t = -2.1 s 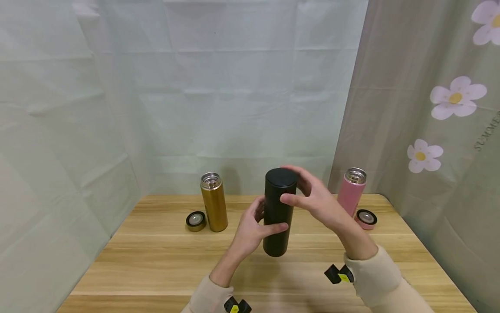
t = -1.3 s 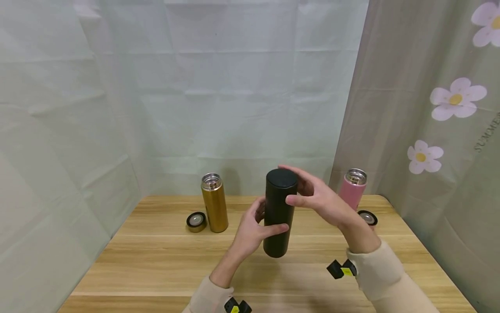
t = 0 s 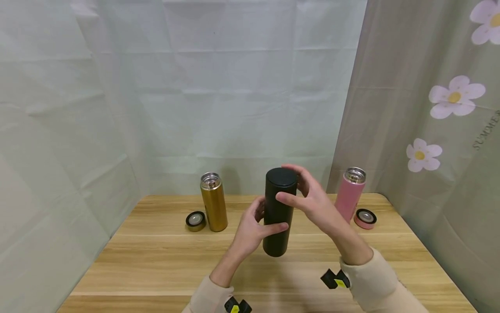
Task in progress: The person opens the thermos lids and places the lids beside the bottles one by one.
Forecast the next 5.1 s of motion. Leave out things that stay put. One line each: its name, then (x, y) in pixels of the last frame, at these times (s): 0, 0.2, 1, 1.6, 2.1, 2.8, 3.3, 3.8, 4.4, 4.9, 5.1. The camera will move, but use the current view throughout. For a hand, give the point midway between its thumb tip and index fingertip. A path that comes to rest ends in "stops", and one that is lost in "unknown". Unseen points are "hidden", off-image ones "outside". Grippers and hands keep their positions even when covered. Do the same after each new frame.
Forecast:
black thermos lid: (281, 183) (282, 183) (282, 182) (282, 182) (283, 183) (283, 183) (284, 182) (286, 180) (288, 178) (290, 175) (292, 173)
right hand: (271, 181) (272, 181) (271, 181) (272, 181) (273, 183) (271, 181) (274, 180) (275, 177) (279, 176) (283, 173) (284, 173)

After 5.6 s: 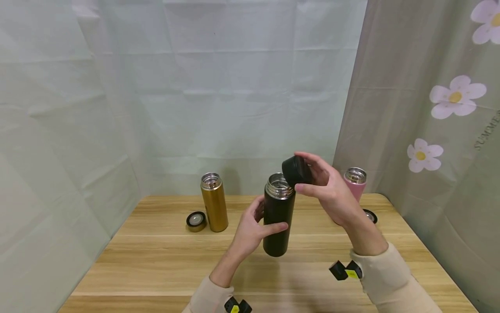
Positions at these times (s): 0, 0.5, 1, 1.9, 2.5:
black thermos lid: (297, 171) (298, 172) (303, 177) (304, 183) (305, 185)
right hand: (289, 171) (289, 171) (293, 177) (301, 185) (303, 189)

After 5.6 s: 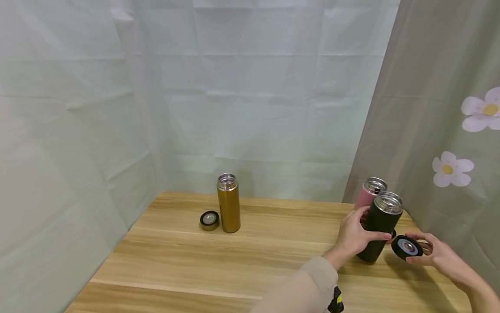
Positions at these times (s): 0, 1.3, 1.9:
black thermos lid: (407, 249) (400, 258) (400, 259)
left hand: (375, 222) (378, 228) (357, 219)
right hand: (401, 247) (393, 257) (425, 226)

